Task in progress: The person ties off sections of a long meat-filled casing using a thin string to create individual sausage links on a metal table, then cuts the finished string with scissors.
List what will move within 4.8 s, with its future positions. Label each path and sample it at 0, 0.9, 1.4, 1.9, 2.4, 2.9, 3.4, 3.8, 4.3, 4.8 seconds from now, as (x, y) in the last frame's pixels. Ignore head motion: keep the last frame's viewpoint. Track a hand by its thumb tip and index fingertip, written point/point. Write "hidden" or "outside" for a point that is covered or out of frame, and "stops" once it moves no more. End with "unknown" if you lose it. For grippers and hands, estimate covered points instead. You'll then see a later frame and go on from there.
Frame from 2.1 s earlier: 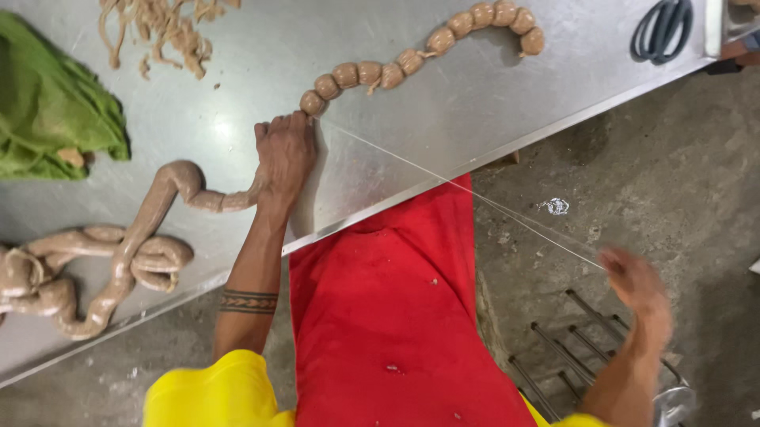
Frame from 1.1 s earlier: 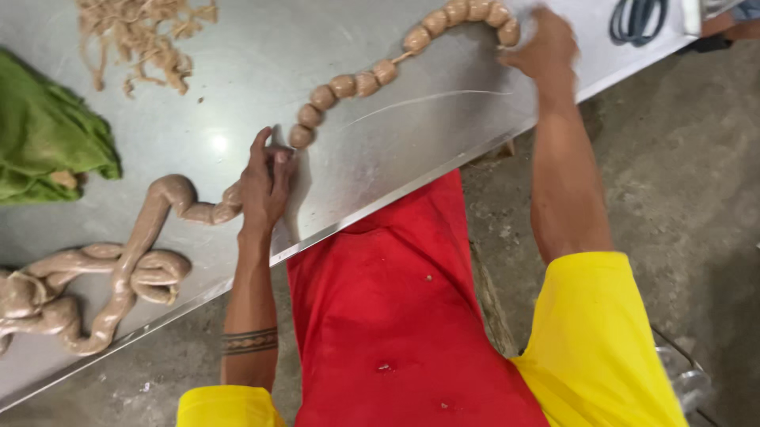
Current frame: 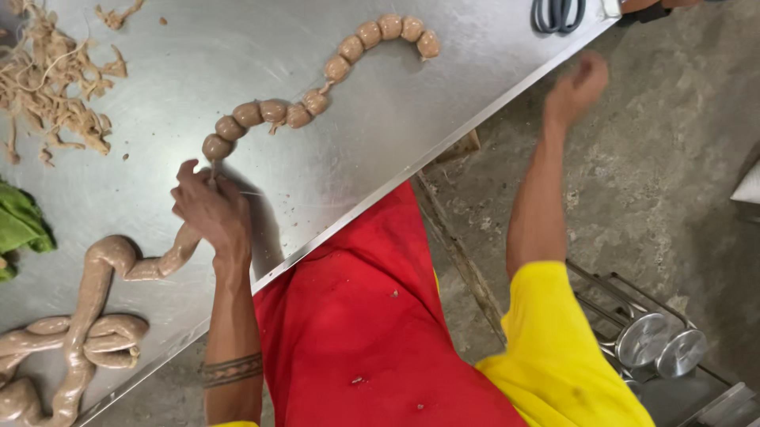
chain of tied sausage links: (316, 101) (290, 103) (299, 116) (299, 117) (8, 242) hidden hidden hidden hidden hidden
long meat-filled casing: (93, 291) (118, 299) (121, 286) (115, 287) (115, 287) (106, 321) (113, 305) (145, 195) (96, 191) (111, 208)
thin white string: (255, 196) (357, 165) (357, 165) (357, 165) (357, 165) (357, 165) (302, 188) (420, 175) (351, 172) (387, 188)
dark-handled scissors: (557, 9) (214, 289) (199, 307) (482, 61) (442, 53) stops
left hand: (224, 180)/(203, 160) (211, 225)/(211, 225) (207, 224)/(208, 225) (296, 150)/(263, 111) outside outside (140, 235)/(124, 246) (270, 157)/(264, 133) (340, 160)/(336, 144) (357, 157)/(355, 155)
right hand: (574, 66)/(586, 49) (302, 240)/(292, 266) (294, 245)/(287, 261) (499, 66)/(524, 61) (423, 49)/(434, 40) (191, 258)/(168, 235) (340, 125)/(338, 110) (451, 219)/(437, 210) (389, 196)/(376, 192) (416, 207)/(405, 207)

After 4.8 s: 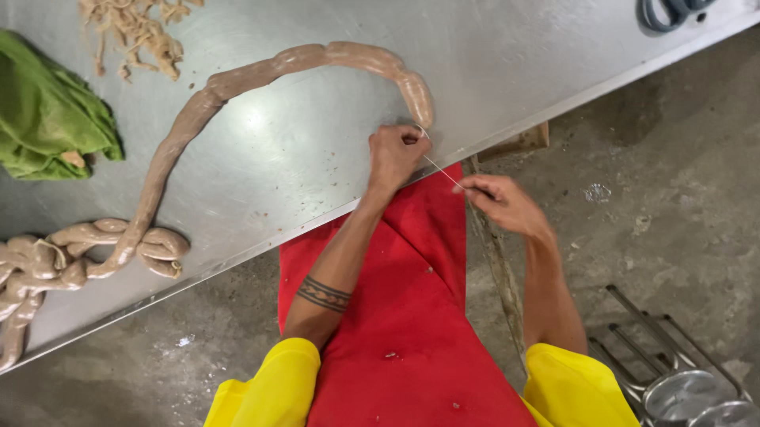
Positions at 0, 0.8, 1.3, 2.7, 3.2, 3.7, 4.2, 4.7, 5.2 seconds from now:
long meat-filled casing: (169, 154) (145, 168) (147, 172) (158, 180) (149, 211) (181, 205) (252, 225) (247, 247) (277, 194)
thin white string: (442, 171) (378, 153) (431, 157) (433, 160) (380, 158) (468, 103) (490, 143) stops
left hand: (415, 134)/(413, 132) (386, 164)/(394, 147) (377, 151)/(379, 160) (369, 162)/(369, 160) (192, 157)/(148, 150) (135, 236)/(119, 242) (264, 198)/(254, 180) (286, 190)/(263, 172) (469, 84)/(475, 54)
right hand: (468, 195)/(456, 193) (404, 159)/(397, 137) (470, 171)/(463, 178) (486, 163)/(481, 165) (393, 150)/(412, 125) (426, 54)/(419, 40) (238, 198)/(217, 163) (461, 52)/(470, 11) (543, 77)/(560, 31)

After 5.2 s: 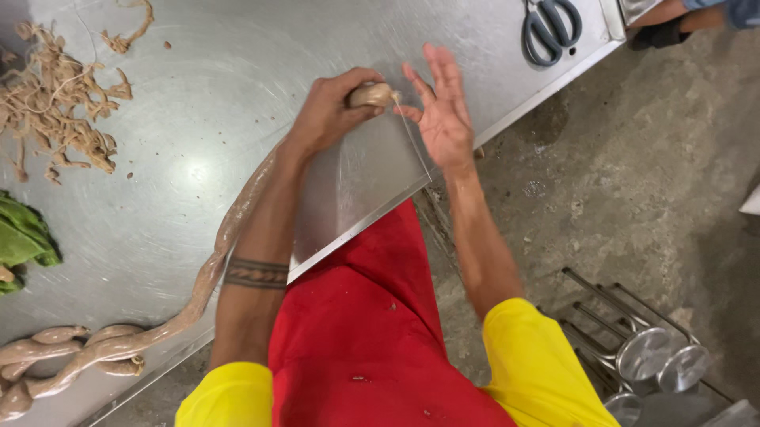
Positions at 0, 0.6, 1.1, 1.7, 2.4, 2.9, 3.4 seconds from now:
long meat-filled casing: (223, 243) (209, 255) (211, 254) (174, 338) (205, 262) (169, 347) (209, 268)
thin white string: (416, 148) (493, 125) (455, 122) (427, 172) (377, 159) (410, 176) (361, 104)
left hand: (378, 108)/(376, 78) (376, 86)/(377, 45) (354, 85)/(343, 44) (340, 98)/(361, 91) (321, 97)/(314, 76) (332, 114)/(340, 108) (319, 126)/(306, 84)
right hand: (442, 90)/(449, 46) (609, 204)/(628, 186) (366, 132)/(367, 84) (512, 257)/(502, 258) (426, 229)/(424, 193) (496, 266)/(491, 263) (383, 108)/(387, 81)

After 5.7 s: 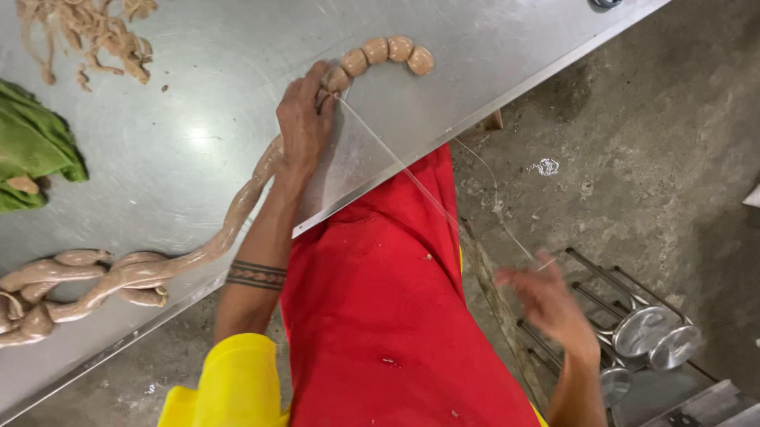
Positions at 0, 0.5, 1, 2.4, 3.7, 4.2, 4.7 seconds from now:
long meat-filled casing: (235, 219) (223, 223) (227, 221) (214, 178) (187, 196) (196, 198) (197, 203)
thin white string: (422, 186) (419, 96) (407, 168) (426, 63) (401, 159) (418, 148) (367, 108)
left hand: (334, 93)/(331, 72) (316, 121)/(299, 63) (310, 95)/(303, 88) (324, 76)/(320, 75) (298, 60)/(282, 38) (314, 76)/(299, 54) (281, 56)/(294, 59)
right hand: (521, 289)/(501, 284) (507, 73)/(513, 49) (535, 261)/(523, 256) (488, 16)/outside (350, 189)/(336, 141) (561, 219)/(567, 213) (332, 155)/(323, 133)

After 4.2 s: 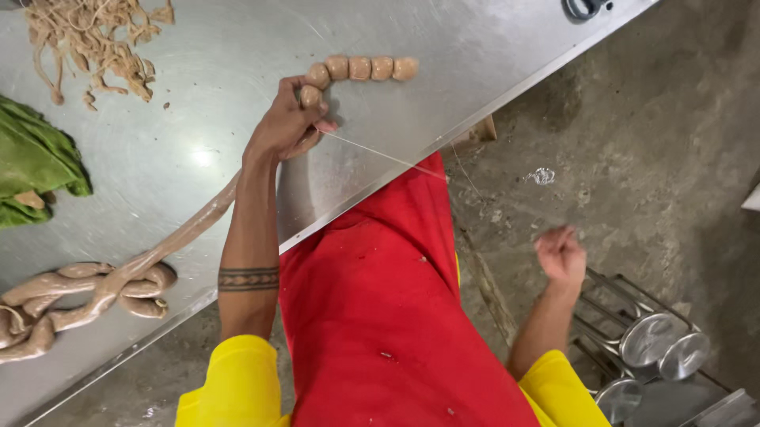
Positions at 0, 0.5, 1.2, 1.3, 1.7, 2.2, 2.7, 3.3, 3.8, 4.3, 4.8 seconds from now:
long meat-filled casing: (208, 216) (208, 221) (193, 222) (166, 240) (124, 226) (176, 229) (212, 184) (207, 196) (201, 198) (195, 216) (212, 198)
thin white string: (422, 170) (371, 132) (445, 185) (441, 214) (384, 198) (378, 103) (480, 152) (411, 55) (437, 165) (447, 170) (381, 85)
left hand: (321, 103)/(308, 83) (291, 86)/(303, 88) (304, 134)/(274, 98) (250, 193)/(219, 160) (116, 250)/(101, 273) (256, 197)/(224, 176) (338, 52)/(357, 38) (328, 64)/(303, 3) (328, 55)/(317, 39) (337, 77)/(352, 72) (323, 88)/(293, 36)
right hand: (564, 239)/(570, 233) (337, 176)/(328, 156) (578, 253)/(575, 248) (605, 229)/(602, 226) (385, 72)/(389, 26) (408, 144)/(416, 136) (623, 257)/(615, 253) (434, 28)/(445, 19) (549, 281)/(537, 271) (557, 267)/(553, 255) (404, 39)/(405, 38)

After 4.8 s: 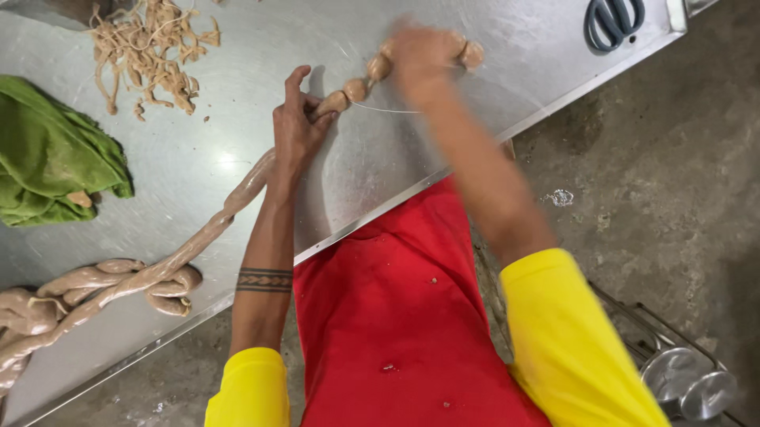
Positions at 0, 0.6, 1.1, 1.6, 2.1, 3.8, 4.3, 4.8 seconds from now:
long meat-filled casing: (226, 216) (217, 228) (221, 220) (205, 230) (208, 236) (191, 246) (176, 263) (177, 261)
thin white string: (389, 110) (450, 210) (360, 123) (418, 235) (400, 90) (405, 230) (391, 133) (329, 222)
left hand: (335, 114)/(309, 67) (335, 118)/(345, 112) (307, 132)/(264, 91) (288, 127)/(282, 106) (288, 159)/(247, 115) (263, 160)/(250, 158) (252, 199)/(209, 160) (231, 179)/(218, 167)
right hand: (412, 68)/(414, 67) (565, 326)/(555, 323) (374, 79)/(373, 76) (551, 330)/(535, 322) (453, 73)/(475, 50) (556, 341)/(538, 335) (497, 96)/(528, 58) (403, 247)/(392, 238)

